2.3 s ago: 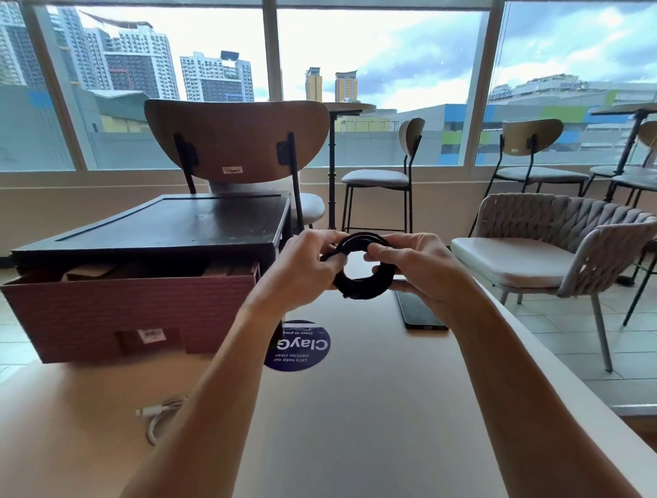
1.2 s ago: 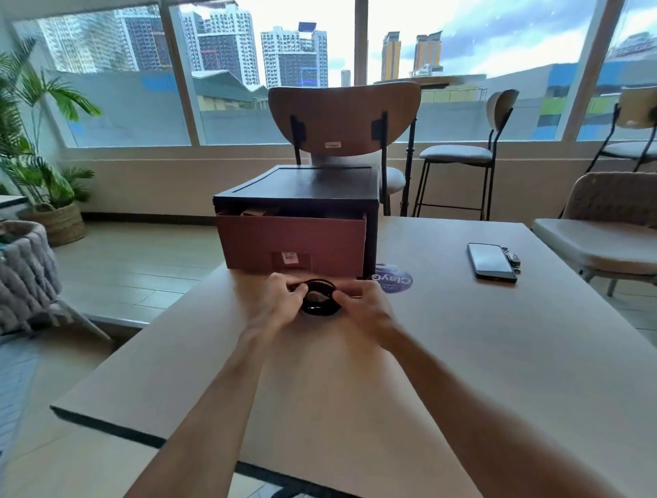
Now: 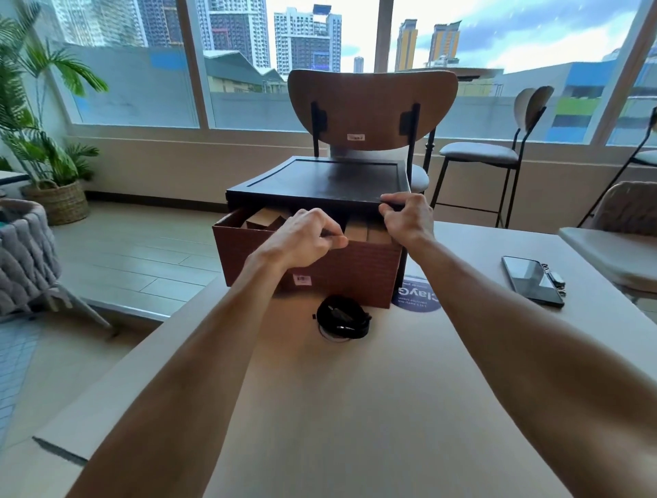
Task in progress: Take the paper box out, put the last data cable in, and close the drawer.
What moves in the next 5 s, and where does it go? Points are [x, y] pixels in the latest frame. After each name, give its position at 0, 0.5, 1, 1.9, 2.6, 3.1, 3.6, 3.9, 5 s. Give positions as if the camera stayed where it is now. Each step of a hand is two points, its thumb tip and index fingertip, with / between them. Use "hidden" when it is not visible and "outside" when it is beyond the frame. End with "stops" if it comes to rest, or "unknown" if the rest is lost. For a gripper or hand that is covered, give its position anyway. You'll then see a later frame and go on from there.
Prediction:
coiled black data cable: [342, 317] [342, 317] [342, 317] [342, 317] [342, 317] [342, 317] [342, 317] [342, 317] [395, 330]
small paper box with flap lid: [265, 219] [269, 221] [273, 224] [288, 217] [399, 202] [504, 269] [505, 314] [501, 317] [477, 324]
reddish-brown plastic drawer: [306, 265] [299, 281] stops
left hand: [348, 239]/[349, 242] [311, 219]/[312, 222] [259, 244]/[249, 236] [255, 194]/[250, 209] [349, 178]/[342, 186] [470, 247]/[468, 232] [478, 321]/[459, 277] [474, 333]/[458, 282] [383, 302]/[395, 291]
right hand: [382, 203]/[381, 193] [380, 203]/[380, 193] [380, 203]/[379, 193] [379, 200]/[380, 194] [467, 211]/[462, 199] [592, 292]/[595, 256] [586, 330]/[597, 277] [565, 333]/[593, 286] [543, 347]/[561, 290]

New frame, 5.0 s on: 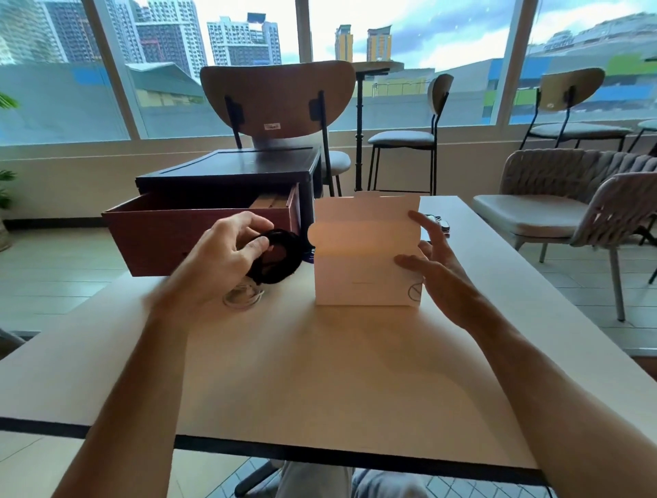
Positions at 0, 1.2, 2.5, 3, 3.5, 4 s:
coiled black data cable: [274, 257] [394, 237] stops
coiled white data cable: [243, 295] [243, 295] [306, 236] [343, 242] hidden hidden
small paper box with flap lid: [366, 259] [370, 261] [370, 262] [372, 260] [378, 251] [383, 249]
left hand: [266, 239]/[275, 228] [359, 234]/[364, 237] [302, 221]/[301, 215] [344, 235]/[344, 231] [351, 233]/[331, 204] [359, 245]/[338, 223]
right hand: [395, 256]/[409, 213] [397, 267]/[407, 216] [410, 260]/[409, 219] [412, 265]/[408, 218] [413, 254]/[418, 210] [414, 242]/[428, 208]

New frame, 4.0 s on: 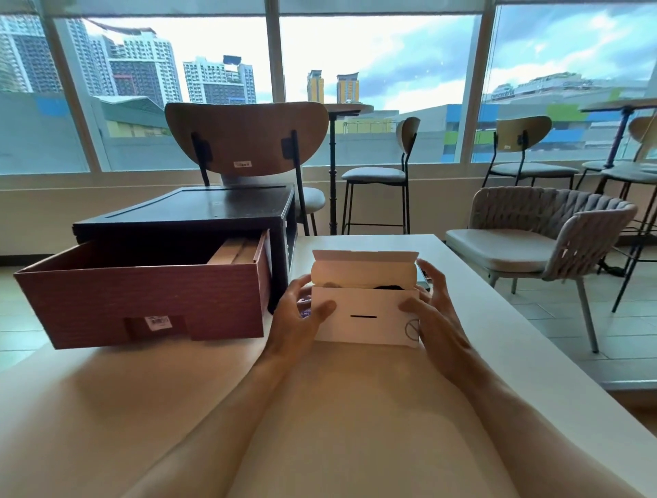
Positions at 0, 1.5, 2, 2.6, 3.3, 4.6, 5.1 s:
small paper box with flap lid: [365, 306] [358, 304] [361, 308] [352, 297] [352, 291] [337, 280] [228, 248]
left hand: [338, 301]/[314, 274] [330, 290]/[311, 272] [345, 294]/[330, 272] [327, 286]/[315, 280] [345, 287]/[333, 275] [324, 262]/[307, 230] [204, 228]/[197, 208]
right hand: [400, 299]/[412, 259] [396, 284]/[398, 278] [389, 278]/[393, 264] [384, 282]/[402, 260] [366, 286]/[364, 271] [356, 274]/[348, 246] [261, 234]/[246, 231]

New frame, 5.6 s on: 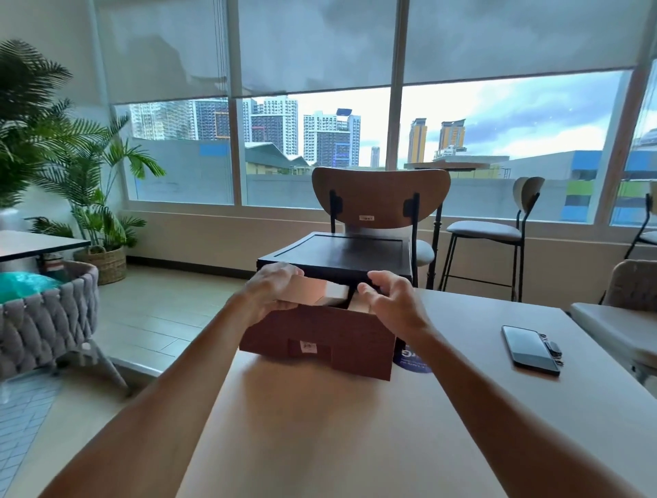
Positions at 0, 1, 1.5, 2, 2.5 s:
reddish-brown plastic drawer: [313, 338] [315, 336] [315, 330] [323, 314] [332, 303]
left hand: [295, 271]/[305, 276] [325, 296]/[323, 303] [325, 313]/[319, 269] [333, 299]/[325, 259] [340, 289]/[327, 262]
right hand: [358, 284]/[367, 272] [363, 305]/[384, 288] [373, 276]/[386, 263] [377, 272]/[384, 265] [379, 294]/[386, 267]

